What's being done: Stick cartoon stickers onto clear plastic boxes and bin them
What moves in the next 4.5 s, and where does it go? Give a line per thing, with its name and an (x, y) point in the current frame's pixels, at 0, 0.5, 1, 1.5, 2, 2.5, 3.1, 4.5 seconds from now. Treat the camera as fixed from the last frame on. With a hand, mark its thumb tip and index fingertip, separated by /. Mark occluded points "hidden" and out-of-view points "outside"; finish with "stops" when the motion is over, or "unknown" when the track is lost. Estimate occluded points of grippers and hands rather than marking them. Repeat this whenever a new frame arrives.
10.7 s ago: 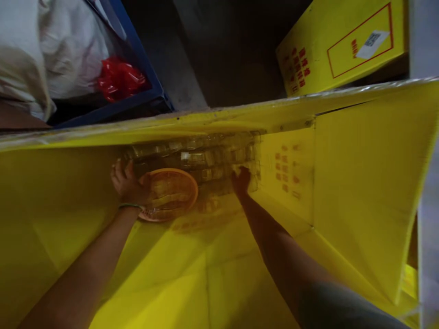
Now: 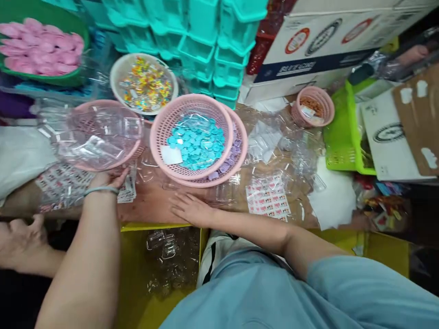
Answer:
clear plastic box: hidden (203, 204) (160, 188) (160, 188) (160, 188) (160, 188) hidden hidden
clear plastic box: hidden hidden hidden (251, 185) (174, 198) (192, 199) hidden hidden
left hand: (119, 169)/(112, 156) (195, 196)/(191, 193) (197, 204)/(184, 196) (242, 195)/(238, 175) (180, 205)/(162, 201) (209, 220)/(190, 210) (313, 240)/(316, 236) (300, 222)/(299, 219)
right hand: (182, 213)/(171, 211) (205, 217)/(208, 195) (227, 207)/(223, 194) (250, 199)/(255, 173) (187, 207)/(177, 189) (291, 211)/(291, 197) (317, 267)/(318, 255) (288, 258)/(288, 257)

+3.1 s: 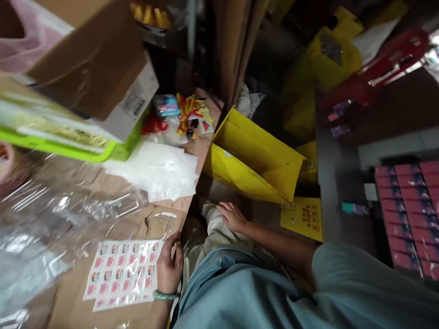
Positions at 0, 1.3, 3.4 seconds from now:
left hand: (180, 243)/(180, 233) (216, 162)/(215, 160) unknown
right hand: (224, 215)/(217, 206) (241, 183)/(241, 181) unknown

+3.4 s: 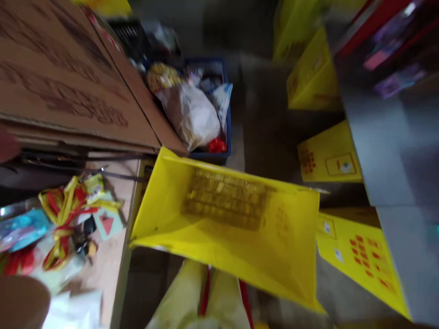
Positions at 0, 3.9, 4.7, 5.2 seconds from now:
row of clear plastic boxes: hidden hidden (224, 243) outside

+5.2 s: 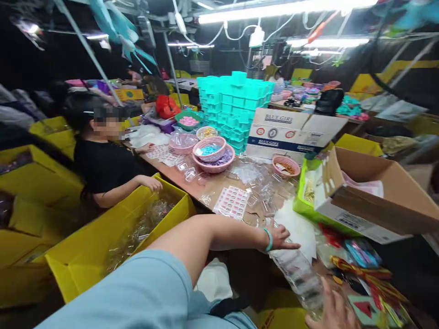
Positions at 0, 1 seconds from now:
row of clear plastic boxes: (298, 276) (208, 188)
left hand: (278, 244)/(300, 246) (192, 189)/(204, 176)
right hand: (317, 306)/(323, 277) (218, 199)/(216, 183)

